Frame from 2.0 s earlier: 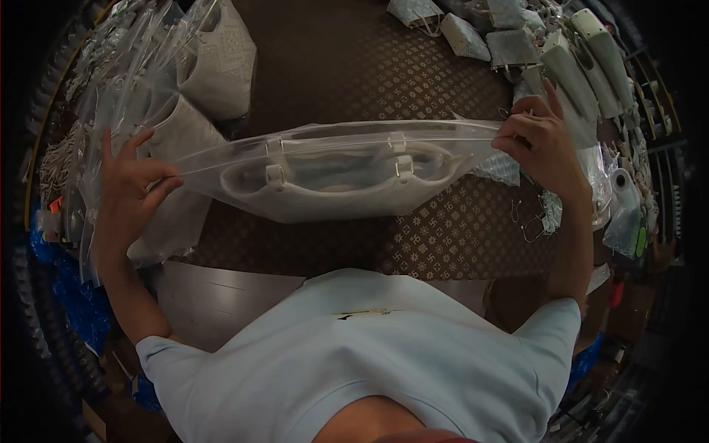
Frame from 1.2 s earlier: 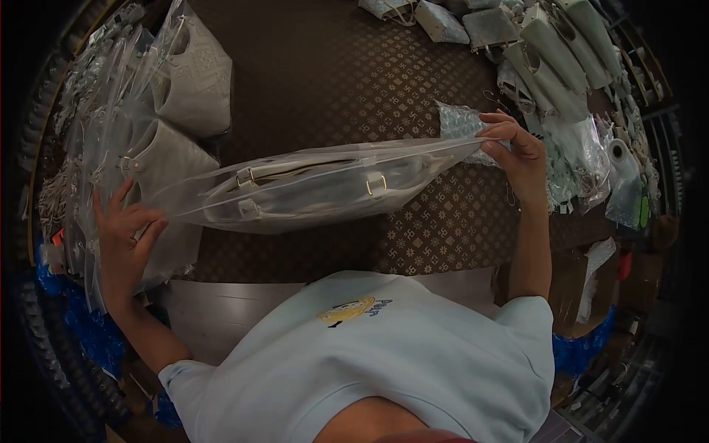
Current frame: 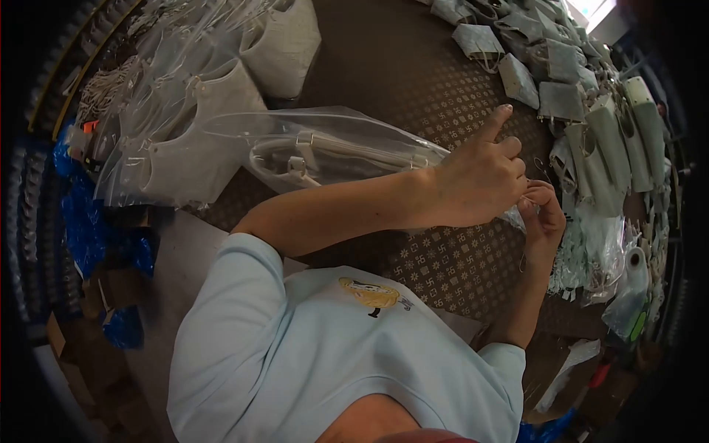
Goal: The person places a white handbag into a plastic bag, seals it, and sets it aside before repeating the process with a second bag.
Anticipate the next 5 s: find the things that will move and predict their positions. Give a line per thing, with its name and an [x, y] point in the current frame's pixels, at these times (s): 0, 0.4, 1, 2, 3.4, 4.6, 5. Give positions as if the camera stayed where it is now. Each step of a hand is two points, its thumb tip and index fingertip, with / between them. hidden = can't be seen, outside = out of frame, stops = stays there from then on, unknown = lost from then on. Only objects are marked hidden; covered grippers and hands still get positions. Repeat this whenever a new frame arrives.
white handbag with gold fittings: [332, 164] [374, 196] [378, 187] [346, 200] [358, 148] [315, 48] [315, 48]
clear plastic zip bag: [343, 150] [377, 179] [386, 171] [360, 198] [365, 133] [307, 37] [307, 37]
piece of bubble wrap: [514, 219] [514, 219] [514, 219] [514, 219] [514, 219] [532, 200] [633, 235]
left hand: [500, 188]/[494, 188] [342, 137]/[338, 143] [253, 97]/[244, 71] [287, 115]/[290, 103] [339, 187]/[333, 144] [412, 216]/[415, 197] [409, 214]/[410, 194]
right hand: [519, 200]/[524, 201] [522, 206]/[526, 208] [546, 232]/[525, 222] [307, 121]/[311, 112] [379, 150]/[368, 143] [507, 209]/[516, 193] [628, 257]/[635, 247]

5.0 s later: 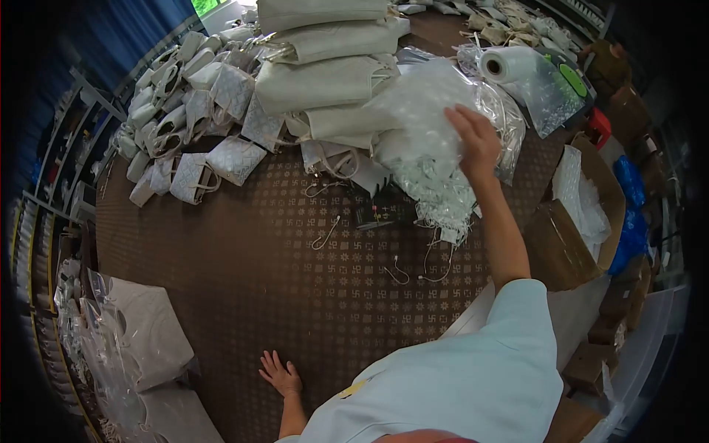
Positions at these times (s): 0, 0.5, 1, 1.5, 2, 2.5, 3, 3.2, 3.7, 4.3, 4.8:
piece of bubble wrap: [423, 114] [408, 140] stops
white handbag with gold fittings: [323, 11] [323, 11] [307, 8] [216, 219] [273, 340] [277, 340] [311, 343] [325, 337] [300, 343] [282, 346] [275, 366]
left hand: [288, 364]/[273, 352] [289, 362]/[273, 353] [290, 365]/[271, 355] [227, 326]/[237, 289] [258, 388]/[252, 377] [220, 367]/[221, 361] [238, 338]/[241, 333] [243, 334]/[248, 328] [234, 361]/[250, 353] [240, 393]/[272, 396] [323, 398]/[299, 372]
right hand: [458, 131]/[444, 115] [450, 107]/[462, 84] outside [262, 283]/[258, 259] [318, 413]/[311, 405] [313, 355]/[321, 355] [323, 347]/[325, 336] [352, 293]/[361, 269] [331, 285]/[335, 285] [336, 253]/[333, 252] [322, 387]/[324, 381]

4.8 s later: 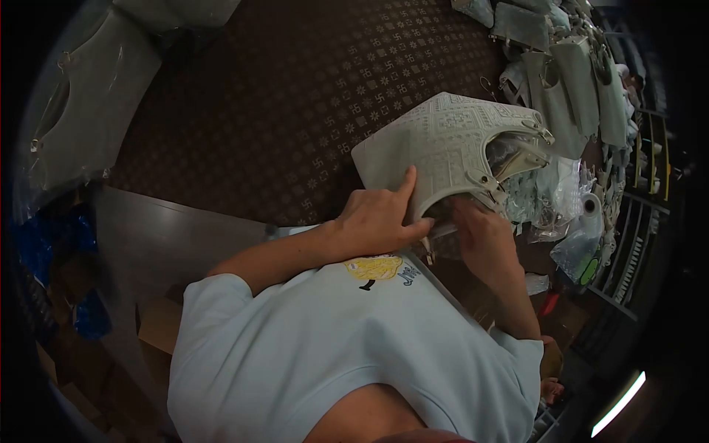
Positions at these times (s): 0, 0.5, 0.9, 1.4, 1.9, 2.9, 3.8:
white handbag with gold fittings: [449, 155] [448, 157] [455, 165] [453, 166] [452, 156] [371, 90] [425, 122]
left hand: [427, 225]/[401, 171] [439, 241]/[450, 185] [395, 112]/[397, 100] [397, 126]/[402, 125] [376, 108]/[382, 116] [353, 116]/[362, 121] [355, 85]/[382, 84]
right hand: [452, 218]/[448, 212] [437, 207]/[442, 182] [461, 175]/[445, 169] [461, 186]/[433, 177] [463, 168]/[440, 158] [439, 121]/[430, 107] [510, 148]/[501, 130]

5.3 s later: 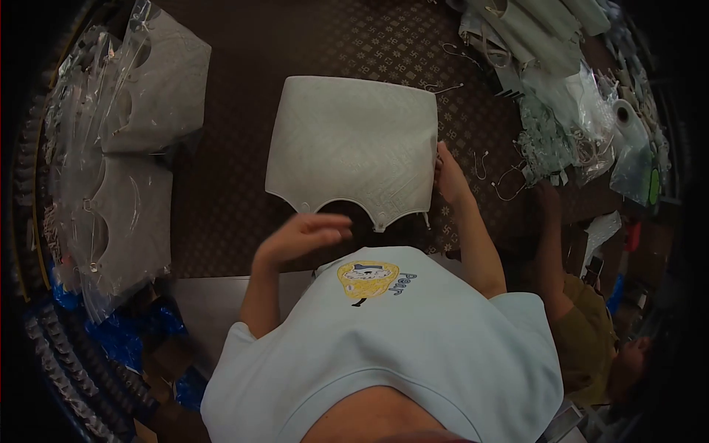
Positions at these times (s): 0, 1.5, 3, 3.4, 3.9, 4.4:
white handbag with gold fittings: [354, 147] [367, 161] [362, 169] [360, 162] stops
left hand: [335, 233]/[346, 227] [192, 181]/[211, 160] [261, 167]/[273, 143] [260, 158]/[267, 159] [286, 151]/[292, 154] [250, 185]/[243, 184]
right hand: [442, 141]/[426, 148] [522, 149]/[503, 130] [460, 144]/[445, 123] [461, 134]/[458, 131] [434, 135]/[429, 132] [545, 103]/[556, 102]

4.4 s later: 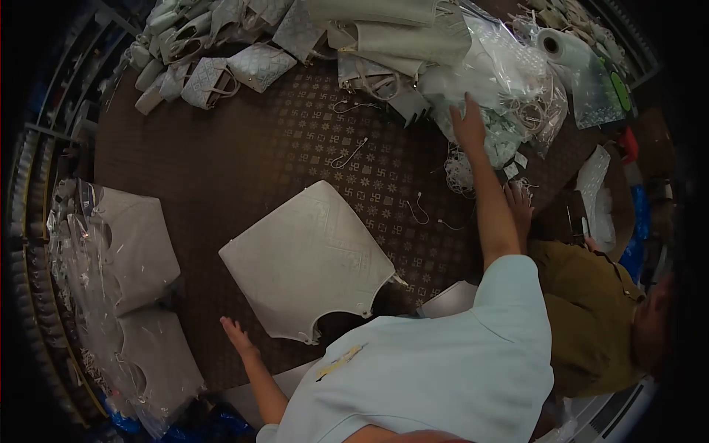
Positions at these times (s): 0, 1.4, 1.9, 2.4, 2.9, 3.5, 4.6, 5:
clear plastic zip bag: hidden [498, 58] [492, 49] [458, 143] [280, 299] [196, 272] [255, 225] [258, 221]
left hand: [226, 318]/[226, 313] [230, 319]/[214, 318] [234, 348]/[216, 351] [314, 287]/[267, 256] [235, 342]/[236, 329] [130, 287]/[120, 266] [185, 247]/[193, 231] [222, 278]/[211, 258]
right hand: [452, 105]/[465, 94] [484, 82]/[487, 70] [479, 71]/[480, 71] [350, 238]/[355, 240] [371, 241]/[386, 217] [398, 205]/[375, 204] [388, 164]/[363, 157] [385, 212]/[367, 208]

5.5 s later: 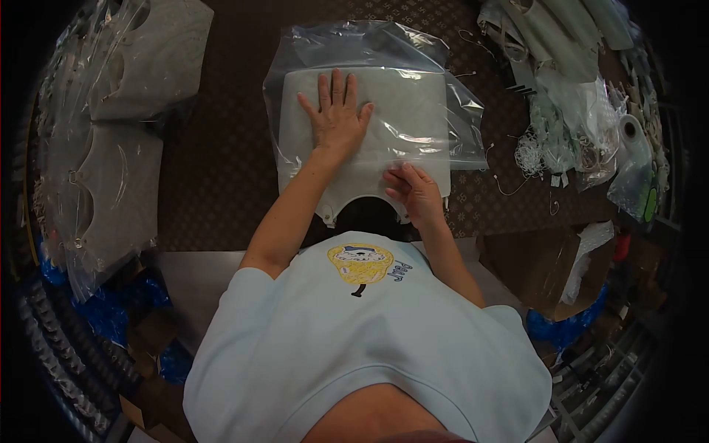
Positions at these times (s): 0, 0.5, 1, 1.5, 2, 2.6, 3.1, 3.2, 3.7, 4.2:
white handbag with gold fittings: [366, 141] [366, 141] [366, 141] [366, 141] [366, 141] [366, 141] [366, 141] [366, 141] [367, 157] [366, 157]
clear plastic zip bag: [371, 100] [369, 98] [366, 97] [367, 111] [364, 94] [352, 45] [365, 7] [363, 12] [356, 49] [357, 62]
left hand: [369, 106]/[349, 76] [391, 171]/[392, 146] [380, 152]/[379, 150] [377, 137]/[377, 135] [333, 143]/[336, 137] [234, 83]/[239, 92] [256, 50]/[264, 47] [266, 43]/[274, 45] [278, 104]/[273, 115] [278, 127]/[282, 120]
right hand: [406, 164]/[396, 164] [409, 142]/[407, 152] [393, 150]/[387, 157] [378, 174]/[378, 180] [426, 137]/[431, 138] [487, 81]/[492, 84] [472, 60]/[463, 52] [461, 59]/[451, 52] [443, 100]/[440, 102] [453, 135]/[445, 130]

